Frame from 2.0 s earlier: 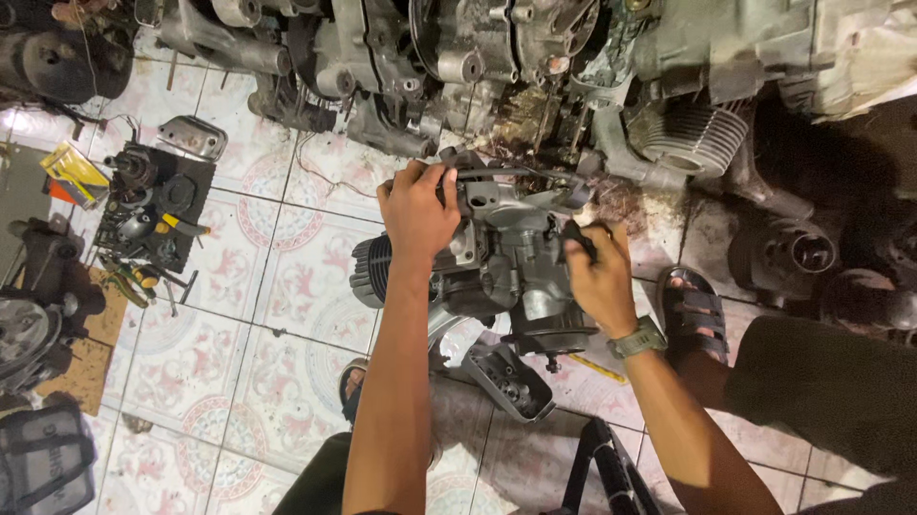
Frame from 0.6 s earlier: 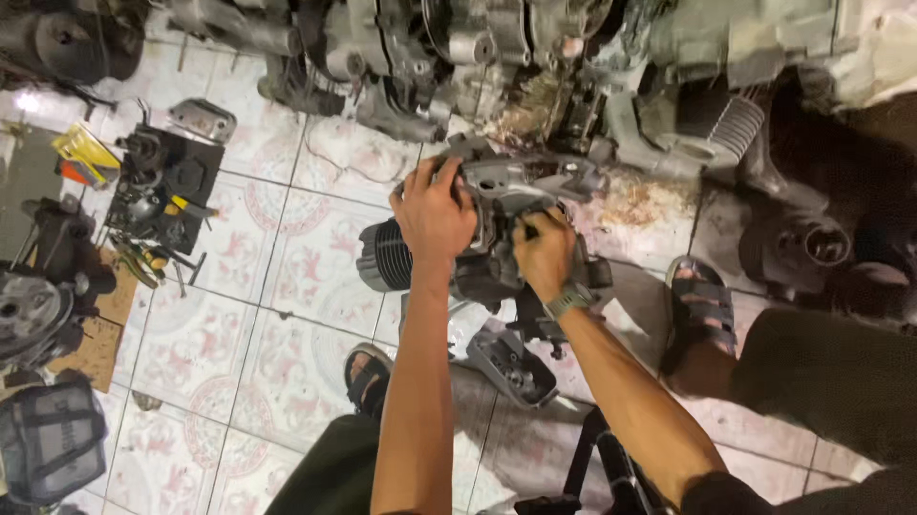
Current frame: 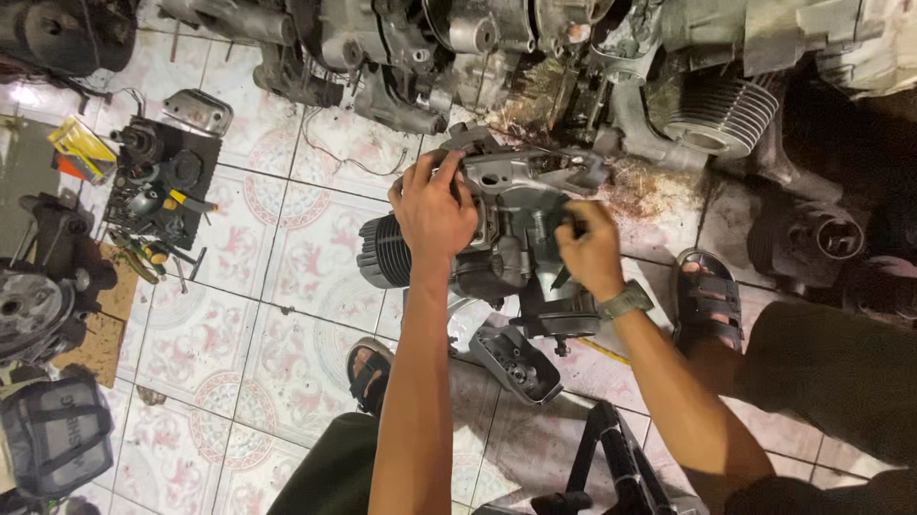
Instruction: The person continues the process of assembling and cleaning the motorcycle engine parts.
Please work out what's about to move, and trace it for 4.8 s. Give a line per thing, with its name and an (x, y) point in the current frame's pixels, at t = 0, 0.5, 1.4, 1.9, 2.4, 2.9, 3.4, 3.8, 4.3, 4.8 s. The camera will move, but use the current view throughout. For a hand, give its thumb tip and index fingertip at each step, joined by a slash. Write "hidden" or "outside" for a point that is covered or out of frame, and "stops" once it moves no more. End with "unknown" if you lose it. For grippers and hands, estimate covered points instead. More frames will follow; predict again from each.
black cleaning rag: (562, 232) (535, 223) (573, 231) (529, 230) (537, 232) (550, 222) (535, 220) (539, 221) (544, 218) (580, 244)
right hand: (566, 221)/(564, 206) (528, 244)/(513, 230) (591, 225)/(576, 216) (536, 228)/(532, 223) (529, 234)/(526, 225) (555, 209)/(566, 204) (543, 205)/(544, 208) (552, 213)/(554, 218) (547, 211)/(547, 218) (592, 228)/(590, 221)

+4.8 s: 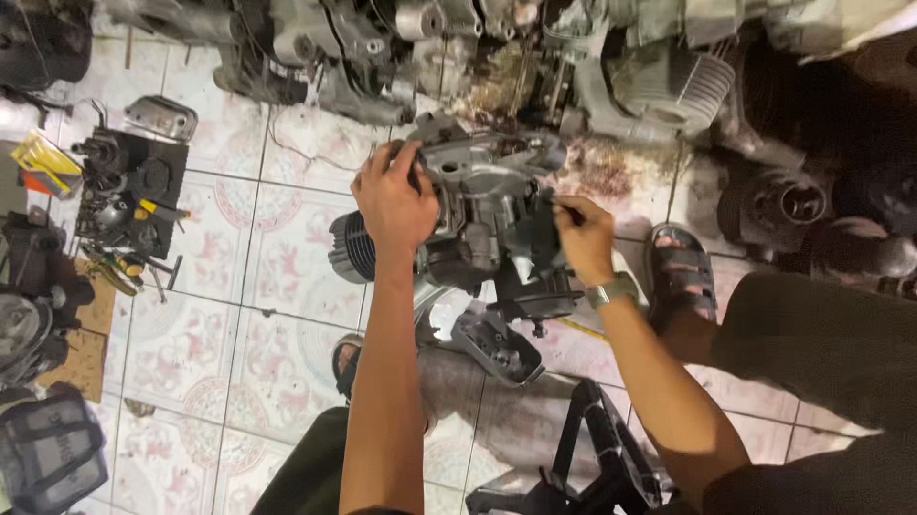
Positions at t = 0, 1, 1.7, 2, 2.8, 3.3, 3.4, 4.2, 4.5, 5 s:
black cleaning rag: (547, 226) (517, 225) (511, 208) (508, 212) (512, 213) (506, 218) (506, 214) (504, 216) (504, 232) (500, 230)
right hand: (558, 209)/(556, 203) (504, 234)/(510, 224) (510, 220)/(503, 208) (507, 226)/(504, 210) (506, 224)/(500, 218) (507, 238)/(504, 212) (506, 236)/(505, 213) (510, 241)/(501, 217) (504, 247)/(491, 229) (500, 249)/(488, 229)

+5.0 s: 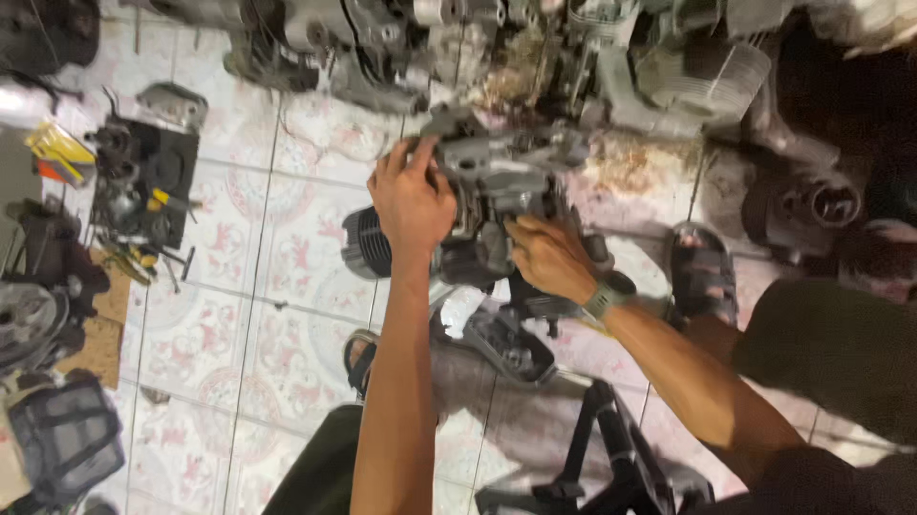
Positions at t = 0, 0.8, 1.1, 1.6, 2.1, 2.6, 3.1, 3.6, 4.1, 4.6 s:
silver motorcycle engine with black finned cylinder: (474, 219) (481, 221) (478, 220) (480, 220) (479, 219) (479, 219) (475, 217) (484, 216) (492, 218) (504, 216)
black cleaning rag: (517, 229) (526, 212) (544, 198) (539, 201) (562, 201) (554, 175) (555, 168) (606, 161) (591, 198) (583, 187)
right hand: (516, 248)/(504, 227) (529, 231)/(516, 217) (547, 222)/(537, 195) (517, 202)/(540, 187) (549, 196)/(560, 184) (542, 164)/(548, 180) (550, 158)/(560, 171) (621, 136)/(631, 148) (599, 200)/(600, 194) (548, 197)/(547, 186)

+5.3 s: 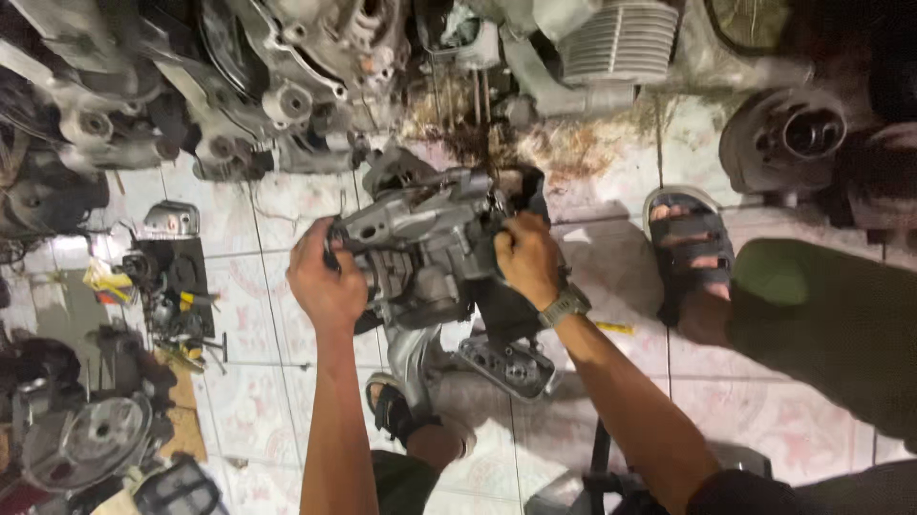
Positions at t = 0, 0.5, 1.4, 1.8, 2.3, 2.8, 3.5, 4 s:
black cleaning rag: (516, 203) (560, 218) (522, 199) (517, 208) (515, 202) (520, 226) (504, 232) (512, 234)
right hand: (505, 234)/(502, 229) (589, 203)/(585, 206) (494, 240)/(490, 224) (499, 254)/(489, 225) (499, 255)/(491, 223) (501, 278)/(491, 254) (481, 277)/(476, 249) (485, 279)/(487, 251)

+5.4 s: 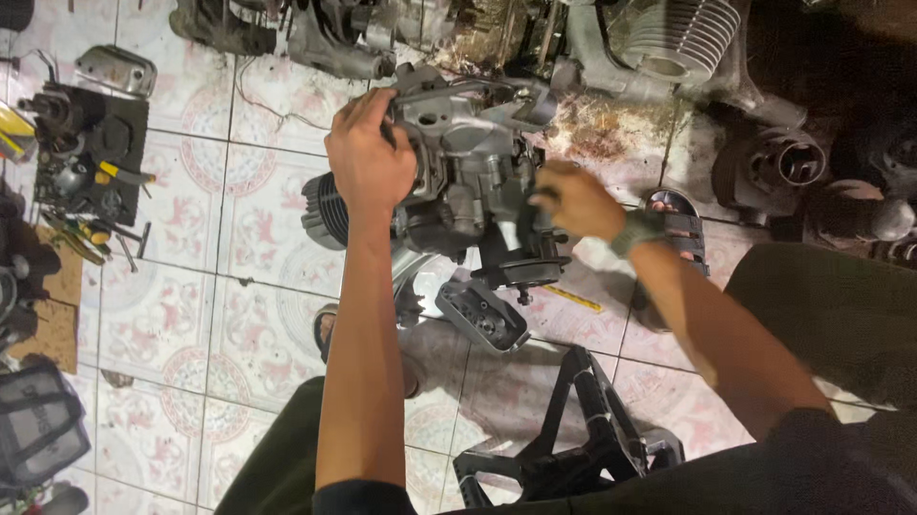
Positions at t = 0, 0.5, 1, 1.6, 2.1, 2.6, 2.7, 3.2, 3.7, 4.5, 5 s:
black cleaning rag: (536, 205) (601, 160) (549, 204) (566, 196) (545, 193) (546, 206) (539, 194) (493, 278) (486, 284) (515, 152) (491, 100)
left hand: (388, 128)/(393, 92) (345, 153)/(338, 126) (391, 259)/(385, 242) (450, 302)/(453, 292) (453, 305)/(457, 293) (444, 296)/(452, 309) (435, 290)/(455, 301) (463, 273)/(482, 260) (455, 265)/(463, 262) (337, 136)/(327, 129) (402, 120)/(371, 109)
right hand: (535, 200)/(541, 200) (586, 170)/(593, 159) (535, 234)/(528, 230) (546, 233)/(527, 210) (540, 230)/(506, 227) (557, 209)/(549, 218) (559, 213)/(531, 202) (485, 296)/(470, 285) (473, 281)/(477, 284) (509, 134)/(510, 138) (474, 105)/(475, 104)

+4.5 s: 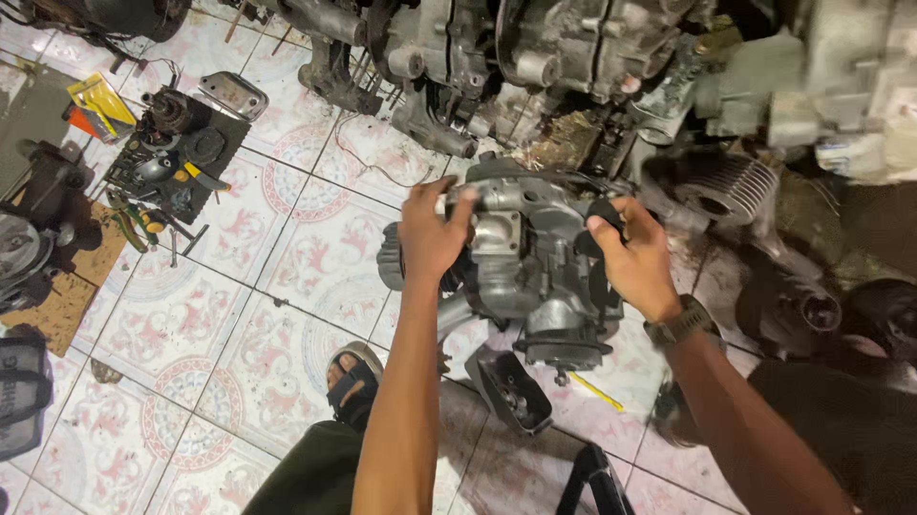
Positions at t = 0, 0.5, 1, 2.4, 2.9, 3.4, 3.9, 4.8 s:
black cleaning rag: (602, 236) (591, 190) (644, 262) (631, 344) (629, 344) (625, 338) (634, 352) (584, 386)
gray oblong metal carburetor box: (509, 389) (509, 389) (509, 389) (496, 376) (487, 382) (437, 341) (350, 330) (361, 285)
yellow-handled brush: (596, 391) (596, 391) (596, 391) (583, 389) (608, 379) (618, 373) (583, 393) (488, 373)
left hand: (469, 188)/(454, 181) (507, 189)/(474, 174) (399, 226)/(402, 231) (471, 393)/(463, 390) (466, 394)/(457, 389) (404, 344)/(396, 342) (322, 349)/(315, 346) (356, 310)/(350, 321)
right hand: (606, 220)/(603, 224) (580, 191)/(579, 190) (696, 242)/(677, 263) (591, 400)/(595, 399) (622, 368)/(627, 350) (633, 361)/(650, 351) (616, 406)/(620, 399) (512, 396)/(525, 378)

